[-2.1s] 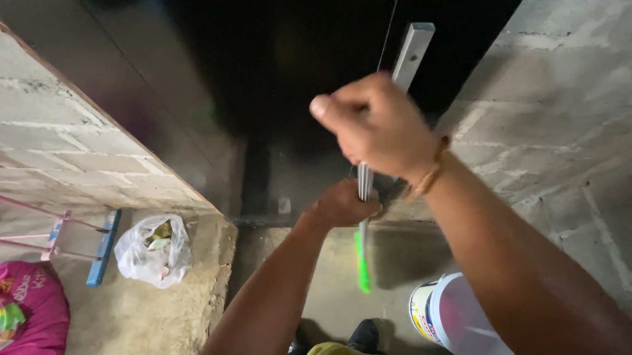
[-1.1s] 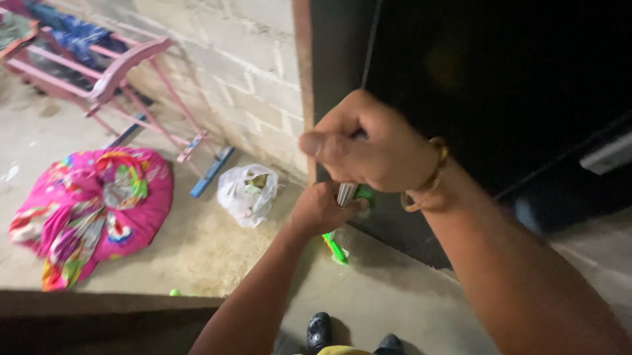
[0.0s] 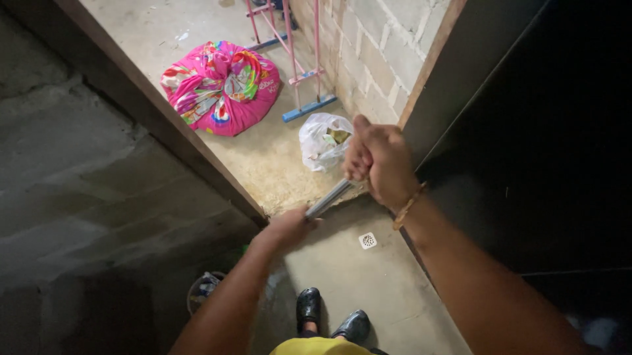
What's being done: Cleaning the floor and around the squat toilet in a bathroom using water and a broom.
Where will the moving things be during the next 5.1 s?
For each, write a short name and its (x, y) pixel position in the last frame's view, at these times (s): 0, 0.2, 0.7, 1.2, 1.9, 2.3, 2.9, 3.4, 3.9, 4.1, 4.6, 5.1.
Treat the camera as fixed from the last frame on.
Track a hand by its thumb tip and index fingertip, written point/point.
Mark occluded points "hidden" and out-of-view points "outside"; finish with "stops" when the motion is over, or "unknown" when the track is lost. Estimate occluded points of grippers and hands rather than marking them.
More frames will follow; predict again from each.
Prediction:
green broom with metal handle: (314, 211) (357, 211) (396, 203) (405, 208) (430, 220) (456, 200) (435, 199) (441, 215) (449, 211) (423, 224) (468, 260) outside
left hand: (321, 222)/(311, 217) (361, 225)/(353, 217) (398, 218)/(383, 211) (403, 222)/(395, 212) (422, 230)/(410, 228) (446, 211)/(427, 206) (432, 208)/(421, 204) (432, 225)/(418, 218) (437, 221)/(421, 213) (419, 233)/(407, 223) (470, 279)/(453, 265) outside
right hand: (360, 118)/(370, 159) (390, 118)/(404, 166) (545, 75)/(516, 122) (474, 114)/(483, 166) (520, 119)/(529, 165) (579, 100)/(583, 155) (461, 147)/(494, 185) (538, 120)/(551, 167) (591, 93)/(594, 144) (527, 119)/(527, 157) outside outside

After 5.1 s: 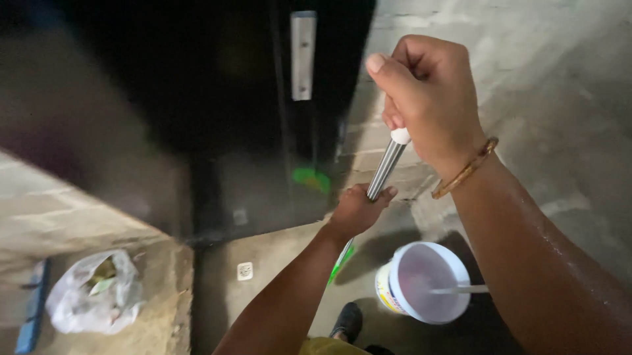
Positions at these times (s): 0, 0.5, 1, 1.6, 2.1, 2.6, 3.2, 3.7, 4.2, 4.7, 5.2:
green broom with metal handle: (373, 193) (436, 190) (378, 176) (325, 200) (325, 204) (279, 200) (224, 231) (250, 241) (225, 245) (351, 210) (311, 224)
left hand: (393, 191)/(380, 207) (442, 178)/(434, 175) (385, 183)/(372, 184) (342, 203)/(335, 199) (343, 206)/(338, 203) (305, 201)/(300, 207) (255, 223)/(250, 221) (285, 229)/(285, 217) (262, 231)/(254, 227) (379, 211)/(371, 203) (331, 217)/(324, 192)
right hand: (373, 61)/(400, 94) (411, 114)/(434, 129) (368, 103)/(399, 122) (274, 154)/(313, 161) (248, 165)/(286, 170) (177, 130)/(242, 150) (101, 227)/(165, 213) (111, 251)/(161, 242) (102, 256)/(166, 248) (281, 178)/(314, 187) (252, 200)/(289, 207)

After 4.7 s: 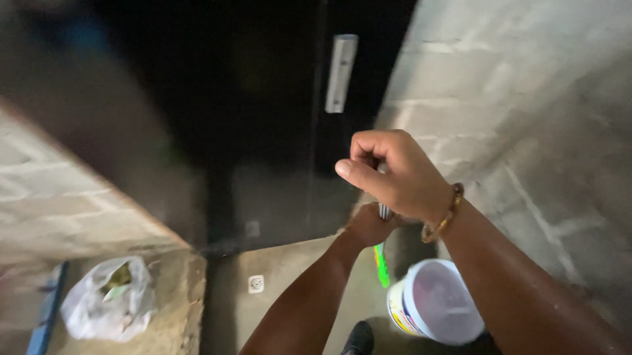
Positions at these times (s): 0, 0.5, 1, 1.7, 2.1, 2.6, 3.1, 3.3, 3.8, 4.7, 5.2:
green broom with metal handle: (384, 212) (343, 226) (231, 252) (216, 263) (224, 253) (206, 252) (194, 318) (204, 291) (210, 251) (251, 212) (290, 224)
left hand: (405, 219)/(395, 212) (357, 224)/(349, 201) (262, 243)/(252, 233) (248, 260)/(244, 257) (253, 233)/(245, 250) (231, 236)/(226, 245) (217, 295)/(217, 304) (225, 272)/(225, 280) (236, 237)/(223, 248) (275, 208)/(259, 218) (311, 225)/(301, 233)
right hand: (338, 171)/(365, 181) (305, 193)/(335, 203) (136, 238)/(198, 238) (95, 234)/(149, 229) (96, 149)/(155, 164) (105, 169)/(152, 187) (119, 226)/(152, 235) (127, 224)/(173, 235) (117, 151)/(170, 173) (197, 109)/(232, 154) (215, 149)/(259, 166)

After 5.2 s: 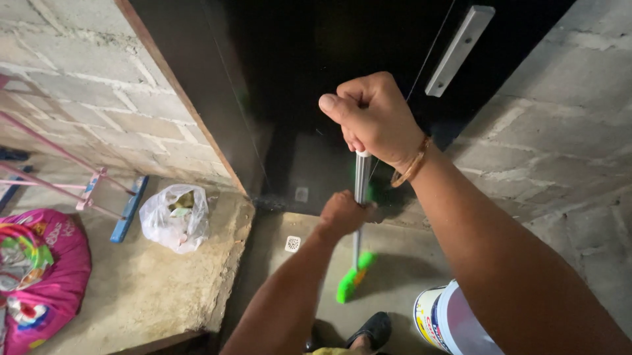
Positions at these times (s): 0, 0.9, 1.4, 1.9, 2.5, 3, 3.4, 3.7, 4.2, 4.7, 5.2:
green broom with metal handle: (359, 198) (533, 191) (530, 193) (408, 171) (511, 174) (533, 192) (457, 173) (375, 169) (330, 177) (240, 192) (206, 210)
left hand: (373, 205)/(360, 210) (532, 207)/(496, 212) (523, 207)/(515, 202) (404, 188)/(391, 190) (509, 196)/(485, 198) (520, 216)/(507, 209) (443, 191)/(434, 187) (373, 187)/(366, 182) (348, 193)/(347, 190) (269, 196)/(267, 190) (243, 208)/(233, 206)
right hand: (323, 102)/(359, 130) outside (533, 135)/(564, 158) (421, 80)/(447, 114) (541, 81)/(578, 118) (547, 131)/(574, 155) (474, 95)/(492, 118) (356, 87)/(395, 111) (248, 105)/(285, 128) (135, 180)/(188, 171) (45, 173)/(132, 165)

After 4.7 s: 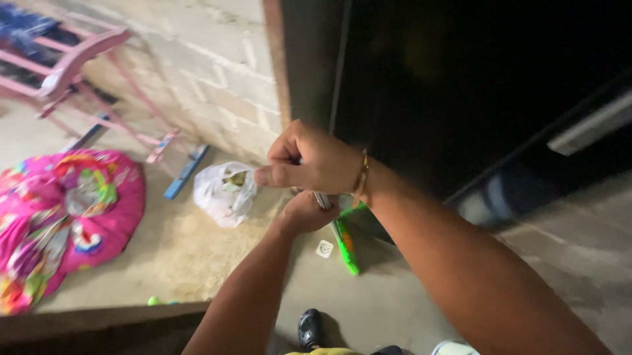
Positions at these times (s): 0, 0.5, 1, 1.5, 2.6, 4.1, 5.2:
green broom with metal handle: (325, 204) (305, 221) (299, 252) (377, 200) (381, 174) (498, 250) (394, 205)
left hand: (338, 209)/(338, 203) (320, 219)/(309, 213) (301, 254)/(292, 250) (368, 200)/(356, 202) (372, 186)/(354, 180) (486, 267)/(474, 255) (390, 220)/(374, 206)
right hand: (259, 179)/(304, 181) (239, 181)/(290, 179) (309, 132)/(327, 172) (422, 123)/(444, 151) (444, 29)/(451, 80) (532, 212)/(555, 245) (411, 150)/(448, 186)

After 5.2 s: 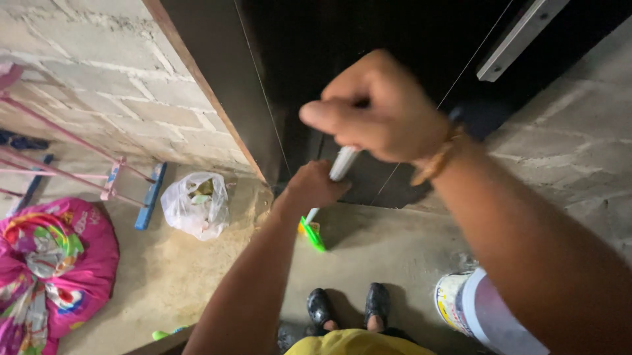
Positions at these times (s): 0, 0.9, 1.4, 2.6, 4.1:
green broom with metal handle: (338, 174) (616, 253) (593, 260) outside (317, 224)
left hand: (348, 186)/(331, 177) (605, 243)/(613, 239) (571, 282)/(555, 269) outside (346, 228)/(340, 215)
right hand: (310, 118)/(362, 144) outside outside outside (286, 148)/(315, 197)

